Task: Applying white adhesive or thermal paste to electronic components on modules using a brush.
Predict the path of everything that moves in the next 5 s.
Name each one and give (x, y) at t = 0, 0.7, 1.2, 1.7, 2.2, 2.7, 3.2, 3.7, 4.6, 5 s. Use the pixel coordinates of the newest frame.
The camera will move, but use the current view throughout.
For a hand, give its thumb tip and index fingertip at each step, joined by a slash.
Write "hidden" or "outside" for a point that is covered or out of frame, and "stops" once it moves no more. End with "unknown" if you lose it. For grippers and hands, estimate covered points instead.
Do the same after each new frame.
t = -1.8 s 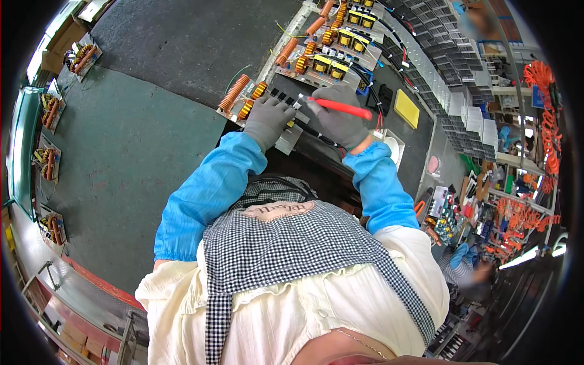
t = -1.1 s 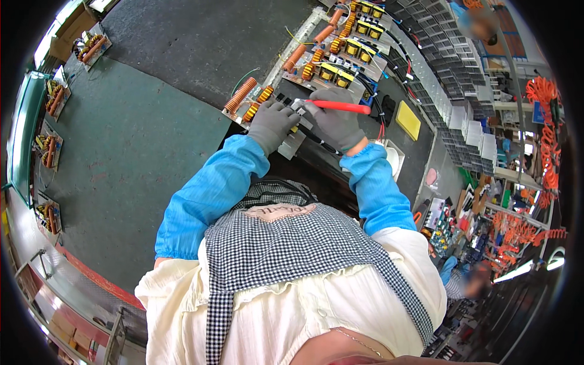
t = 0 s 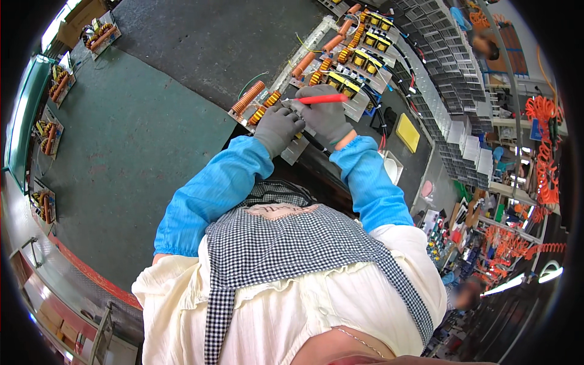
red-handled brush: (317, 99) (326, 95) (332, 100) (341, 105) (337, 112) (350, 117) (400, 149) (365, 160) (350, 144) (347, 143)
right hand: (293, 102)/(302, 98) (299, 98)/(307, 94) (302, 108)/(308, 104) (313, 109)/(320, 105) (313, 119)/(320, 113) (322, 116)/(329, 113) (375, 129)/(378, 131) (333, 145)/(333, 152) (318, 138)/(320, 147) (312, 136)/(317, 142)

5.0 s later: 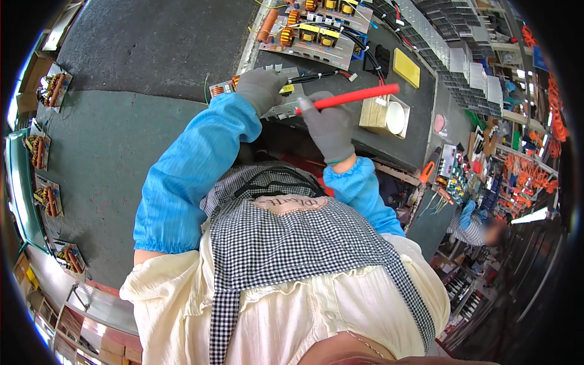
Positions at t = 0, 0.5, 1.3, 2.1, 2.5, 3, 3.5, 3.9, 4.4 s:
red-handled brush: (340, 99) (327, 108) (315, 101) (320, 116) (383, 107) (333, 72) (332, 68) (321, 68) (348, 67)
right hand: (299, 101)/(307, 106) (289, 111)/(298, 111) (274, 109)/(283, 110) (281, 120)/(290, 118) (350, 85)/(351, 85) (302, 76)/(300, 69) (298, 74)/(295, 66) (287, 68)/(286, 61) (312, 59)/(312, 46)

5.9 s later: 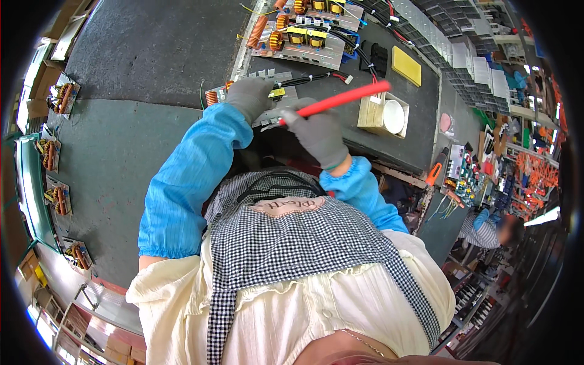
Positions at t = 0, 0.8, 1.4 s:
red-handled brush: (326, 104) (459, 144) (448, 123)
circuit board module with coils: (253, 99) outside outside
left hand: (269, 104)/(267, 92) (216, 6)/outside outside
right hand: (286, 117)/(288, 114) (463, 139)/(455, 125) (446, 109)/(436, 104)

